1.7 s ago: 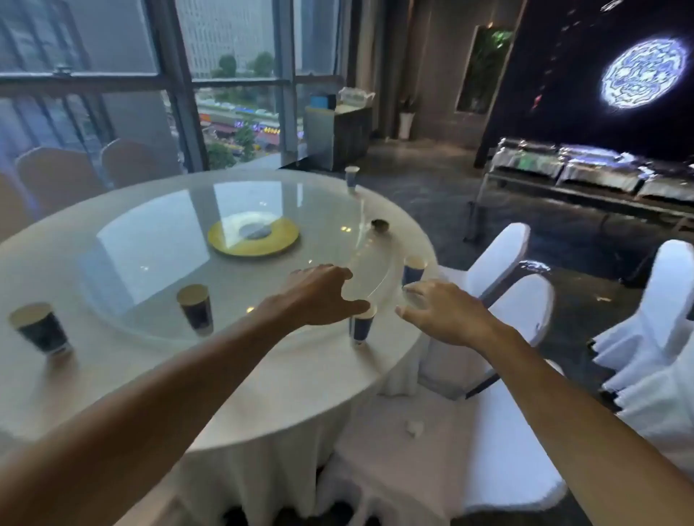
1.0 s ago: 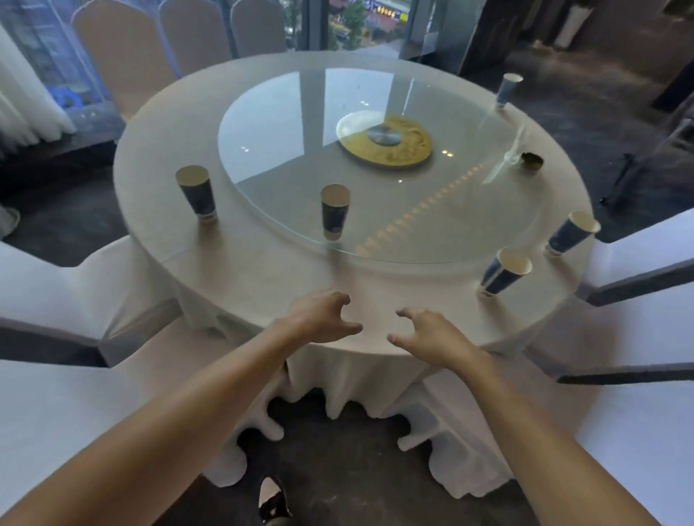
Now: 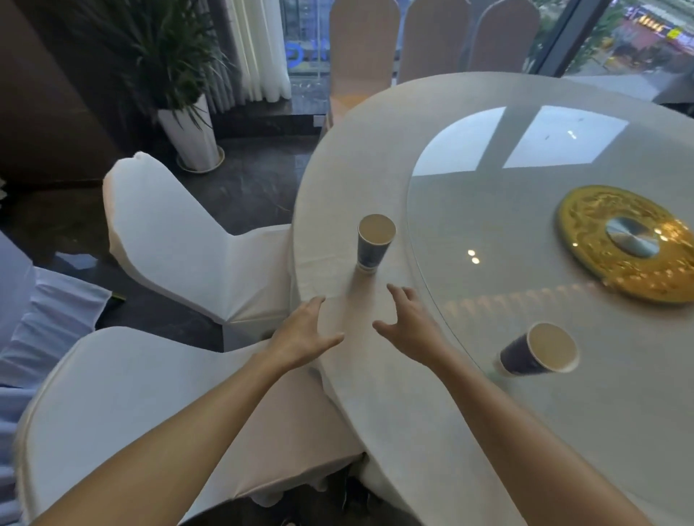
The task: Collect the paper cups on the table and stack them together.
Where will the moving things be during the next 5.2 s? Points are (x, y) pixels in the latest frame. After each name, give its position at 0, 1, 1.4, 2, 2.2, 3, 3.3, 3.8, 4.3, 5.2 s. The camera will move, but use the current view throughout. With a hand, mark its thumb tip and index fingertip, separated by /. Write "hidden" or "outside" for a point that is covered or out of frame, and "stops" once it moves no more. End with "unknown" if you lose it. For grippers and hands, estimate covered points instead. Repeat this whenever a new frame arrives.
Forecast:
blue paper cup: (374, 242) (383, 269) (431, 315) (462, 351) (483, 371) outside outside outside outside outside
blue paper cup: (537, 351) (537, 351) (537, 351) (556, 350) (596, 369) outside outside outside outside outside
left hand: (345, 332)/(322, 291) (398, 293)/(381, 261) (449, 341)/(430, 303) (474, 386)/(460, 338) (499, 416)/(484, 361) outside outside outside outside outside
right hand: (377, 316)/(391, 279) (412, 283)/(401, 279) (500, 325)/(525, 297) (569, 355)/(614, 337) (631, 390)/(680, 373) outside outside outside outside outside

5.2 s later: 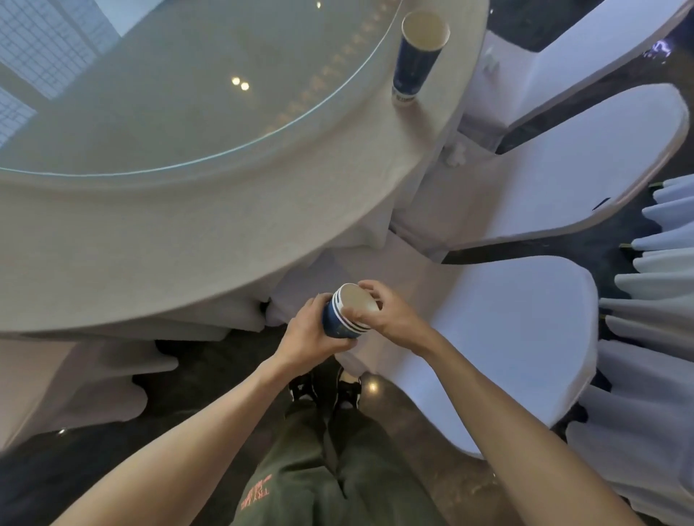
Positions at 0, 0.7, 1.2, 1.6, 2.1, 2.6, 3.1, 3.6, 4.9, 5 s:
blue paper cup: (339, 318) (318, 312) (332, 309) (358, 275) (442, 291) (575, 388) (621, 246) (623, 164) (491, 90) (489, 88)
blue paper cup: (347, 311) (324, 306) (337, 303) (366, 270) (460, 286) (603, 386) (642, 237) (641, 148) (485, 74) (483, 74)
blue paper cup: (355, 307) (334, 309) (348, 306) (378, 263) (438, 248) (510, 307) (551, 218) (542, 157) (411, 117) (411, 118)
crumpled white tissue: hidden hidden (370, 273) (394, 230) hidden hidden hidden hidden hidden hidden
left hand: (356, 342)/(339, 299) (331, 326)/(316, 295) (344, 328)/(333, 293) (372, 303)/(364, 255) (468, 327)/(447, 261) (632, 424)/(558, 338) (640, 272)/(595, 225) (646, 171)/(591, 145) (514, 66)/(456, 96) (514, 66)/(456, 96)
right hand: (345, 303)/(357, 284) (364, 309)/(359, 285) (366, 278)/(371, 271) (384, 235)/(398, 233) (477, 315)/(466, 307) (624, 405)/(605, 394) (673, 256)/(651, 254) (668, 149)/(652, 148) (440, 63)/(416, 18) (438, 64)/(417, 27)

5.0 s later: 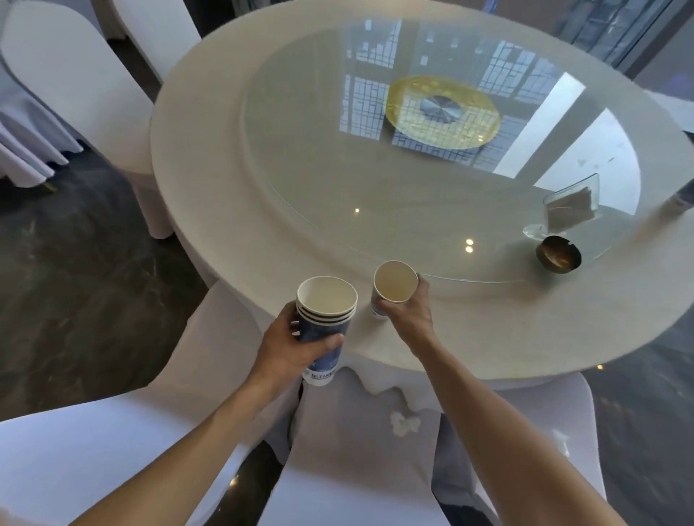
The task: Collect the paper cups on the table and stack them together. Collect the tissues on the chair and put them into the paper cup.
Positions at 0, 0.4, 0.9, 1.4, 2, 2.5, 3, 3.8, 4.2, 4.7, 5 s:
blue paper cup: (324, 331) (349, 302) (461, 327) (468, 391) (411, 406) (364, 404) (357, 411) (435, 436) (601, 506) outside (691, 508)
blue paper cup: (325, 314) (346, 283) (459, 310) (467, 378) (412, 398) (366, 398) (359, 406) (437, 432) (605, 502) outside outside
blue paper cup: (326, 299) (345, 266) (458, 293) (466, 364) (412, 388) (368, 392) (361, 400) (441, 426) (610, 497) outside outside
blue paper cup: (393, 287) (408, 316) (455, 375) (461, 417) (402, 431) (354, 426) (348, 434) (417, 443) (552, 486) outside (636, 495)
crumpled white tissue: (404, 424) (404, 424) (404, 424) (404, 424) (404, 424) (404, 424) (398, 426) (482, 408) (650, 496) (680, 505) outside
left hand: (341, 340)/(318, 309) (372, 304)/(338, 272) (484, 342)/(442, 292) (484, 417)/(452, 369) (430, 423)/(399, 374) (382, 425)/(360, 377) (375, 431)/(355, 387) (463, 474)/(437, 403) outside/(601, 458) outside outside/(676, 461)
right hand: (374, 301)/(407, 277) (396, 330)/(423, 307) (447, 388)/(469, 357) (472, 434)/(481, 391) (419, 433)/(421, 396) (403, 439)/(401, 406) (402, 442)/(394, 420) (476, 406)/(471, 399) (643, 499)/(646, 483) outside outside

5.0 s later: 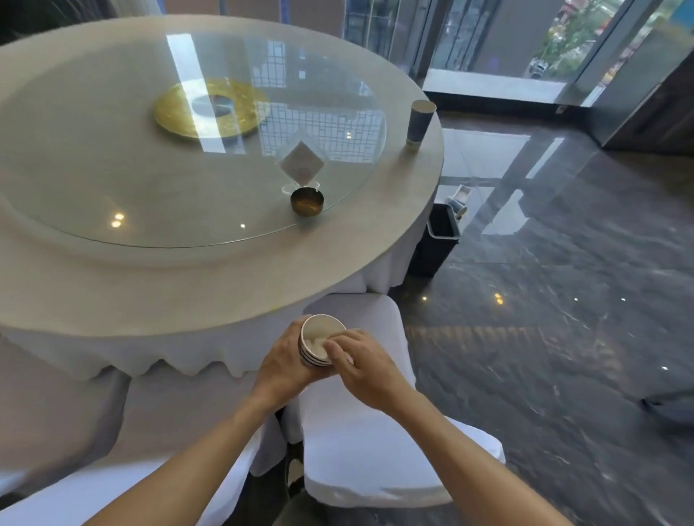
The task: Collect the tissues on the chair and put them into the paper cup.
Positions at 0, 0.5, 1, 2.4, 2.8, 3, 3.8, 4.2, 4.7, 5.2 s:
blue paper cup: (318, 346) (331, 343) (327, 363) (399, 318) (491, 328) (551, 351) (606, 266) (577, 207) (553, 156) (472, 128)
blue paper cup: (320, 343) (332, 341) (328, 360) (401, 316) (493, 326) (553, 348) (608, 263) (578, 202) (553, 153) (471, 124)
blue paper cup: (323, 337) (334, 337) (330, 357) (403, 312) (495, 321) (555, 344) (611, 259) (579, 197) (553, 148) (469, 119)
blue paper cup: (313, 357) (326, 352) (324, 372) (395, 329) (487, 341) (548, 364) (602, 273) (578, 228) (556, 177) (480, 141)
crumpled white tissue: (318, 345) (331, 345) (325, 364) hidden hidden hidden hidden hidden hidden hidden
crumpled white tissue: (367, 361) (367, 361) (367, 361) (408, 295) (504, 321) (549, 352) hidden hidden hidden hidden
left hand: (347, 367)/(320, 318) (350, 364)/(326, 323) (344, 379)/(323, 346) (430, 339)/(403, 293) (534, 351)/(489, 305) (588, 376)/(551, 326) (626, 276)/(591, 250) (595, 212)/(571, 195) (565, 170)/(535, 155) (481, 133)/(456, 118)
right hand: (333, 343)/(331, 349) (371, 339)/(379, 306) (358, 373)/(355, 342) (402, 299)/(406, 290) (527, 329)/(509, 315) (593, 357)/(573, 363) (615, 249)/(612, 276) (597, 178)/(579, 201) (559, 130)/(544, 152) (476, 109)/(471, 128)

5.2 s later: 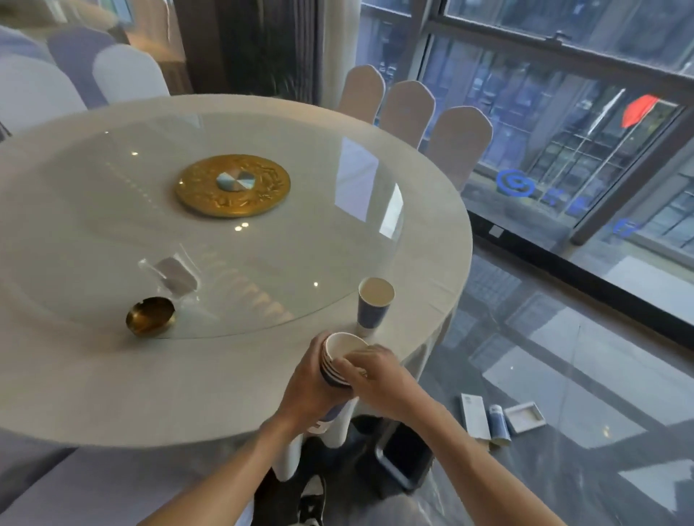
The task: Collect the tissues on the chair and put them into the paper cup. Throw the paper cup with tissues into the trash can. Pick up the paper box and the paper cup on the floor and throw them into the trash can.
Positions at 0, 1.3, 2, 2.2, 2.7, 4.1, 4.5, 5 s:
blue paper cup: (338, 367) (401, 237) (457, 295) (474, 316) (482, 358) (406, 443) (416, 429) hidden
blue paper cup: (342, 359) (400, 228) (457, 293) (474, 314) (482, 357) (406, 443) (416, 429) hidden
blue paper cup: (345, 350) (402, 218) (459, 290) (475, 311) (482, 356) (406, 443) (416, 429) hidden
blue paper cup: (331, 396) (402, 251) (456, 301) (473, 322) (482, 359) (406, 443) (416, 429) hidden
blue paper cup: (373, 305) (410, 306) (452, 322) (469, 334) (478, 365) (406, 444) (416, 429) hidden
crumpled white tissue: hidden (401, 219) (458, 294) (473, 315) (482, 359) (406, 443) (416, 429) hidden
left hand: (361, 382)/(340, 334) (421, 236)/(391, 199) (478, 297)/(458, 272) (469, 297)/(469, 296) (473, 353)/(470, 348) (403, 446)/(403, 450) (418, 442)/(409, 437) (541, 390)/(521, 375)
right hand: (337, 346)/(339, 365) (399, 303)/(421, 285) (449, 321)/(468, 297) (465, 338)/(485, 311) (483, 368)/(479, 353) (421, 453)/(412, 455) (442, 454)/(431, 454) (563, 412)/(554, 407)

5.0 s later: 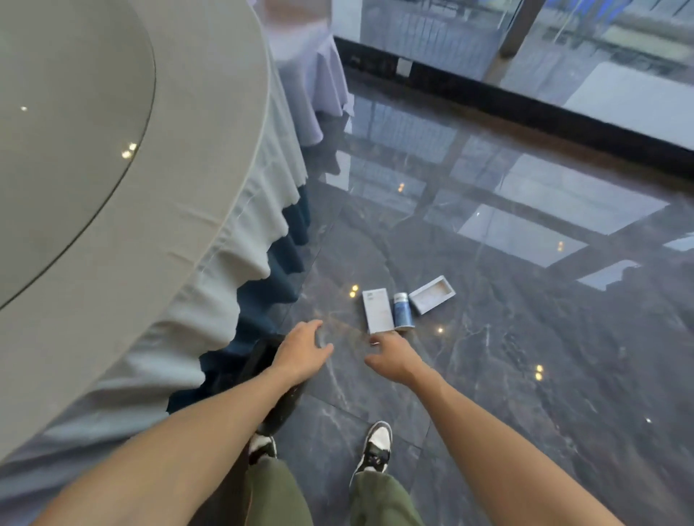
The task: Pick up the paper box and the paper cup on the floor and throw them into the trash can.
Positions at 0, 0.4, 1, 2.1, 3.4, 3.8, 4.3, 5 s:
white paper box with flap: (377, 312) (377, 312) (377, 312) (384, 312) (398, 277) (400, 281) (397, 294) (405, 291)
open white box tray: (432, 295) (432, 295) (432, 295) (434, 295) (408, 266) (406, 266) (409, 284) (416, 278)
blue paper cup: (402, 311) (402, 311) (402, 311) (402, 311) (402, 311) (402, 311) (422, 311) (441, 282)
left hand: (336, 341)/(324, 318) (402, 269)/(389, 248) (420, 261)/(402, 231) (392, 301)/(363, 290) (408, 254)/(399, 261) (407, 263)/(396, 261) (413, 279)/(403, 276) (416, 272)/(401, 269)
right hand: (372, 356)/(375, 342) (436, 284)/(449, 259) (458, 252)/(473, 233) (432, 300)/(447, 306) (417, 270)/(418, 278) (432, 289)/(435, 297) (423, 318)/(425, 320) (445, 284)/(444, 287)

